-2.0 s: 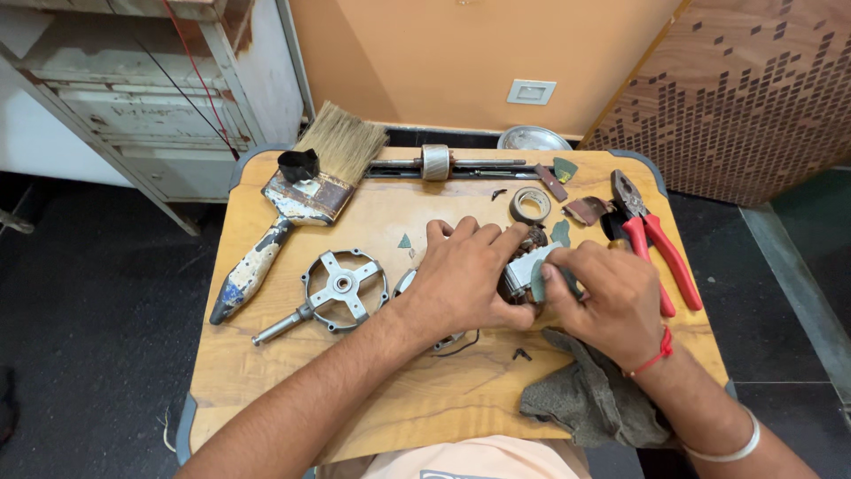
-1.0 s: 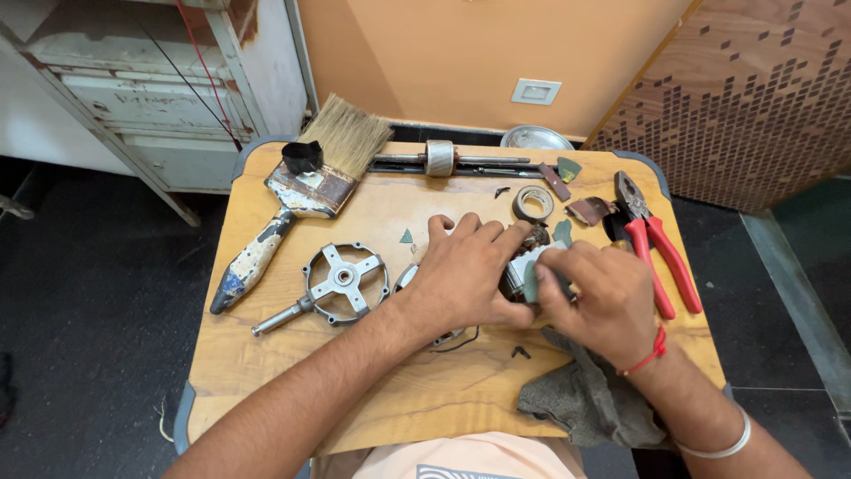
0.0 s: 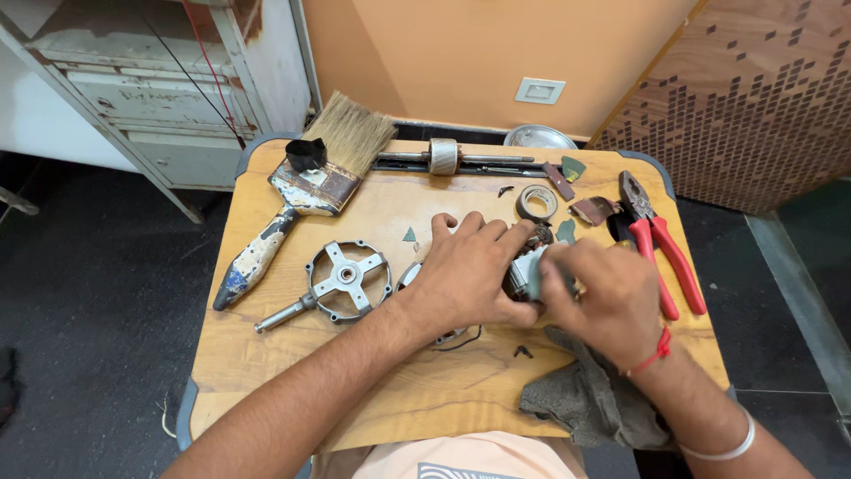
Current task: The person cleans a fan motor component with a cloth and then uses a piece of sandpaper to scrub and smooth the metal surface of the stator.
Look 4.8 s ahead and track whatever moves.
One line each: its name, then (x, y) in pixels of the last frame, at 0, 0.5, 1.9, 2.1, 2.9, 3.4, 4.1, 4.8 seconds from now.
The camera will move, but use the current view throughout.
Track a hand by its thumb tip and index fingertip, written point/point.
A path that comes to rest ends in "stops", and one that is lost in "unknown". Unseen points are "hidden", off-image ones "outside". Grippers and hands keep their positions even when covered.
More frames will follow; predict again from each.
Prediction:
green sandpaper piece: (536, 277) (552, 249) (529, 286) (542, 272) (547, 262) (534, 281) (538, 282) (557, 245)
right hand: (548, 260)/(553, 256) (558, 248)/(562, 243) (549, 271)/(552, 261) (555, 258)/(558, 251) (557, 250)/(559, 243) (549, 265)/(551, 256) (556, 267)/(561, 258) (562, 245)/(567, 239)

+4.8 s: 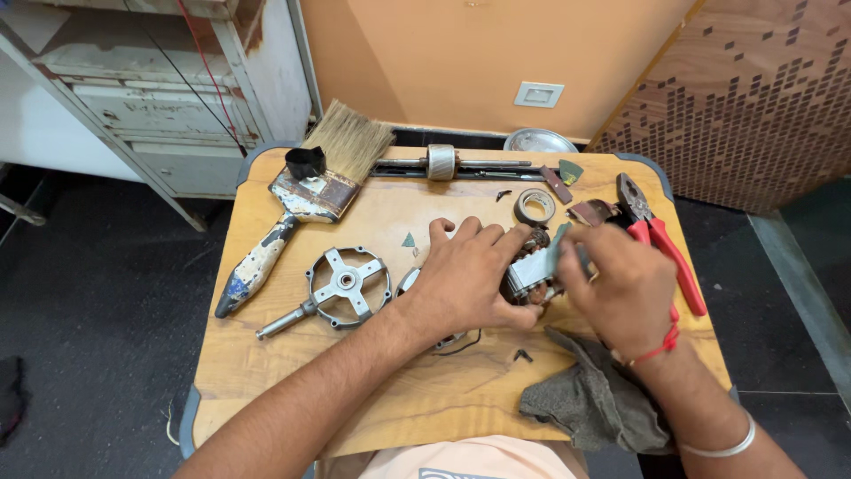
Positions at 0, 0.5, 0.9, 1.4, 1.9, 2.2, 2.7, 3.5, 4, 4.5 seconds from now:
green sandpaper piece: (556, 249) (532, 287) (547, 263) (527, 290) (556, 250) (558, 245) (534, 281) (533, 277) (550, 255) (526, 285)
right hand: (560, 249)/(565, 242) (550, 275)/(554, 269) (556, 253)/(562, 247) (546, 276)/(548, 272) (561, 247)/(565, 244) (567, 241)/(568, 237) (550, 259)/(554, 253) (543, 266)/(545, 257) (555, 249)/(560, 241) (543, 265)/(545, 258)

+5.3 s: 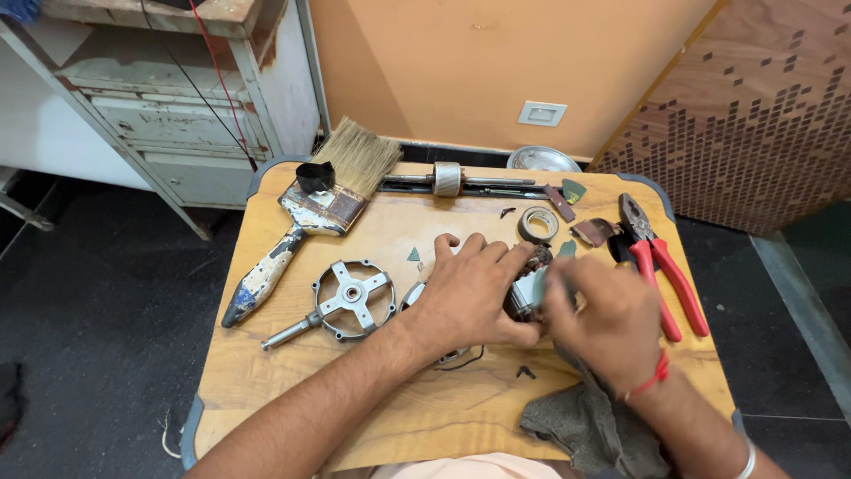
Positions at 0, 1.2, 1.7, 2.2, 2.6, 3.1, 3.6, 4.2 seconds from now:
green sandpaper piece: (540, 286) (528, 299) (543, 269) (533, 287) (540, 276) (542, 272) (531, 286) (537, 277)
right hand: (550, 281)/(553, 276) (542, 285)/(546, 277) (551, 266)/(555, 261) (546, 273)/(549, 267) (544, 275)/(549, 268) (546, 274)/(551, 263) stops

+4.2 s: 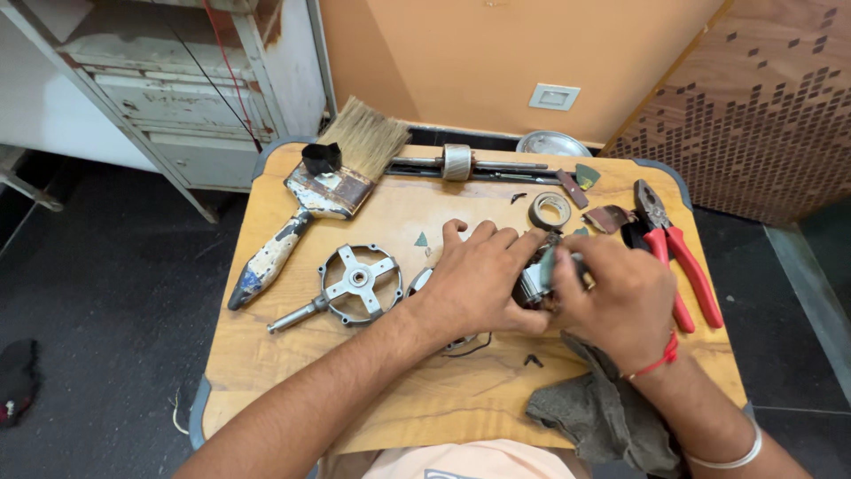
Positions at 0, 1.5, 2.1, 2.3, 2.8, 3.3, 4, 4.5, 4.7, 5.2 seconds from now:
green sandpaper piece: (548, 267) (542, 271) (536, 288) (550, 270) (549, 270) (543, 271) (529, 285) (526, 292) (548, 274) (554, 264)
right hand: (555, 257)/(562, 248) (549, 263)/(555, 255) (552, 273)/(555, 263) (558, 259)/(562, 254) (558, 257)/(560, 253) (552, 257)/(556, 250) (549, 266)/(552, 259) (544, 274)/(545, 265) (557, 262)/(559, 257) (559, 256)/(563, 250)

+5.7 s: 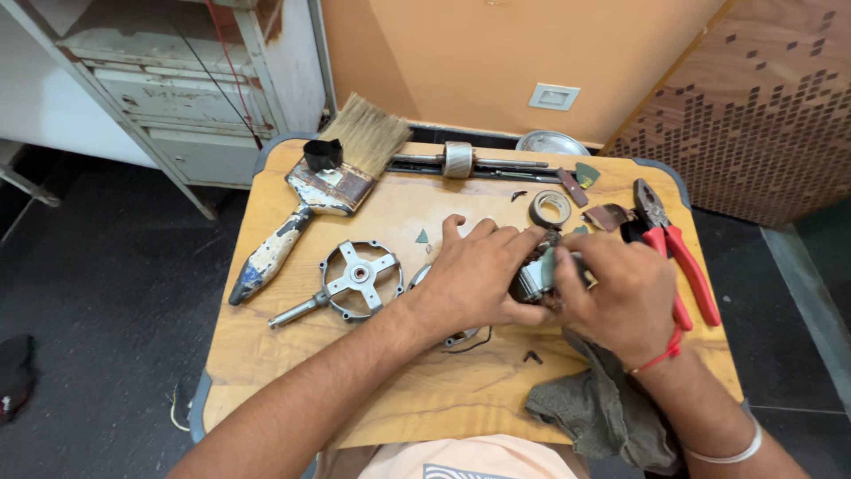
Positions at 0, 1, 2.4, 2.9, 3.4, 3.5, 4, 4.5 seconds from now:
green sandpaper piece: (548, 267) (537, 274) (573, 260) (554, 265) stops
right hand: (555, 261)/(562, 253) (550, 261)/(555, 254) (582, 242)/(585, 234) (564, 233)/(563, 232) (559, 241)/(564, 240) (567, 240)/(570, 240) (562, 238)/(568, 239) (561, 241)/(563, 241)

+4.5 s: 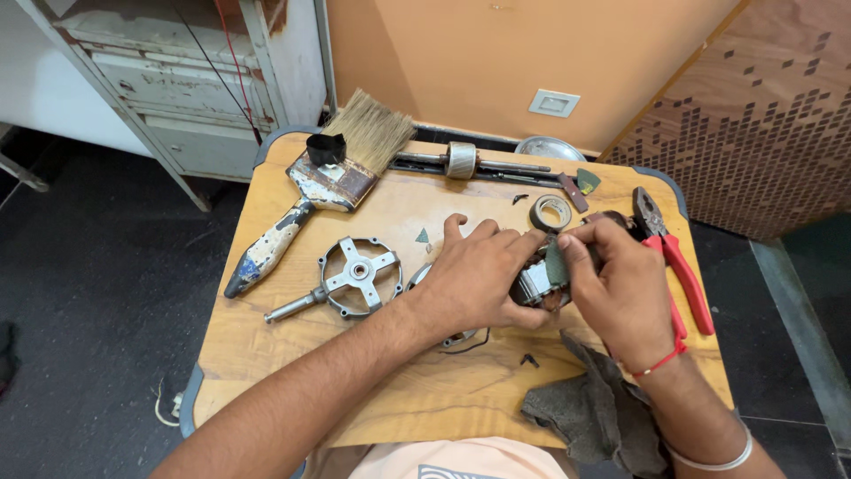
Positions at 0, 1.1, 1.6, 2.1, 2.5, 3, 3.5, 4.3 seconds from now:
green sandpaper piece: (556, 262) (545, 279) (543, 283) (582, 260) (561, 279) (583, 258) (572, 270) (575, 279)
right hand: (566, 243)/(568, 243) (559, 245)/(559, 240) (556, 255)/(555, 248) (590, 246)/(586, 240) (575, 252)/(572, 248) (588, 241)/(584, 232) (585, 242)/(584, 235) (588, 254)/(586, 250)

